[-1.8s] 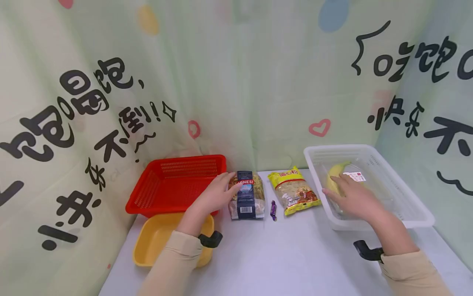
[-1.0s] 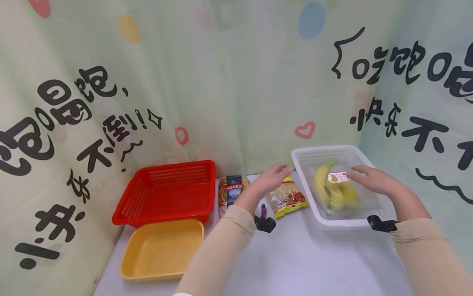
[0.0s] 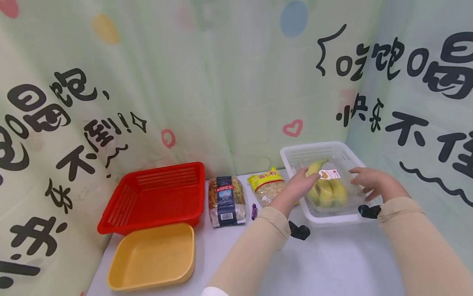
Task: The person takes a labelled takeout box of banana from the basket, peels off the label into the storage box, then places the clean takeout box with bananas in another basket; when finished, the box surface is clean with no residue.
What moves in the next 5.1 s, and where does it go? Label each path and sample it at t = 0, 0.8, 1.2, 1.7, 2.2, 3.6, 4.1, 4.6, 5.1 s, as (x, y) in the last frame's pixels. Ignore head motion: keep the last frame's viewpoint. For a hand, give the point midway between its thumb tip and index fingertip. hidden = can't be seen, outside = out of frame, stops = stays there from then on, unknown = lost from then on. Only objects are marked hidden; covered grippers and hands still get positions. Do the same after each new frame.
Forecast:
clear plastic box of bananas: (330, 184) (332, 183) (333, 173) (326, 168) (306, 171) (264, 228) (262, 234) (261, 232) (256, 236)
white banana label sticker: (329, 174) (331, 174) (333, 163) (325, 156) (307, 160) (265, 215) (261, 223) (260, 224) (256, 228)
left hand: (318, 169) (319, 174) (319, 166) (305, 160) (287, 165) (241, 205) (238, 208) (229, 198) (216, 208)
right hand: (354, 176) (353, 172) (356, 162) (351, 155) (334, 162) (290, 180) (282, 187) (283, 187) (289, 199)

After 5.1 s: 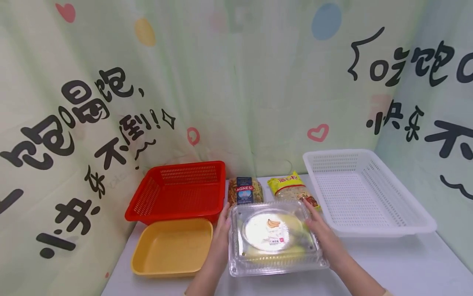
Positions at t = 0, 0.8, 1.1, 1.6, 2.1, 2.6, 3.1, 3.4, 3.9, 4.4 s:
clear plastic box of bananas: (275, 238) (271, 246) stops
white banana label sticker: (276, 231) (269, 239) (270, 240) (269, 240) stops
left hand: (236, 207) (240, 220) stops
right hand: (310, 205) (303, 217) (302, 218) (303, 215) (289, 231) (281, 246) (280, 250) (281, 248) (278, 240) (277, 242)

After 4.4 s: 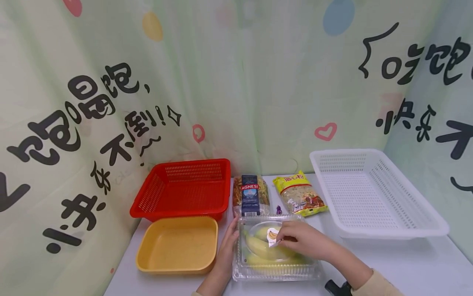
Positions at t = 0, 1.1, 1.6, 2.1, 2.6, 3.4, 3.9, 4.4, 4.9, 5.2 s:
white banana label sticker: (273, 237) (273, 221) (276, 229) (282, 227) (281, 225) (270, 208) (230, 208) (202, 219) (187, 227) (182, 229)
right hand: (283, 242) (285, 222) (284, 222) (286, 221) (284, 218) (276, 205) (237, 205) (209, 216) (194, 224) (191, 225)

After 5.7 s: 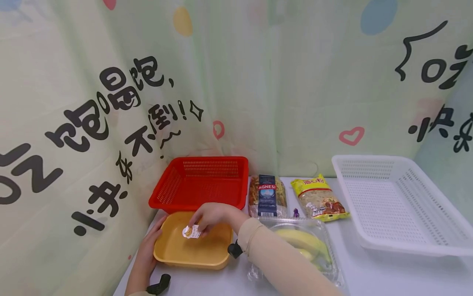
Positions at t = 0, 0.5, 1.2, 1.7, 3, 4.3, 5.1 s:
white banana label sticker: (192, 232) (187, 238) (193, 243) stops
left hand: (172, 219) (173, 220) (173, 219) (173, 219) (165, 216) (256, 218) (256, 222)
right hand: (201, 228) (196, 234) (202, 241) (206, 243) (246, 216) (326, 214) (325, 218)

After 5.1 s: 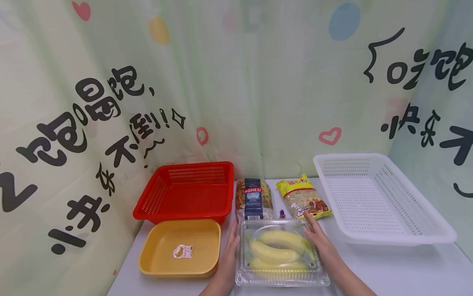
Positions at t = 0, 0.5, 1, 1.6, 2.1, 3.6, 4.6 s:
clear plastic box of bananas: (279, 251) (279, 251) (279, 251) (279, 244) (269, 220) (214, 184) (205, 177)
left hand: (243, 225) (244, 225) (244, 225) (242, 219) (235, 201) (189, 171) (184, 173)
right hand: (309, 217) (308, 218) (307, 218) (307, 211) (298, 189) (250, 161) (239, 164)

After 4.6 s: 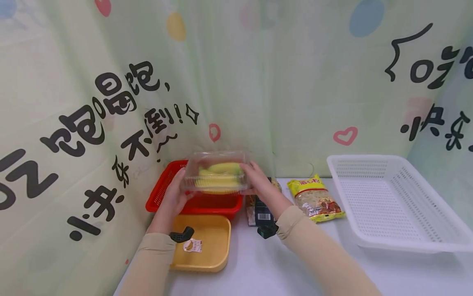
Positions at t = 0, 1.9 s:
clear plastic box of bananas: (217, 173) (206, 183)
left hand: (195, 169) (190, 184)
right hand: (251, 162) (229, 186)

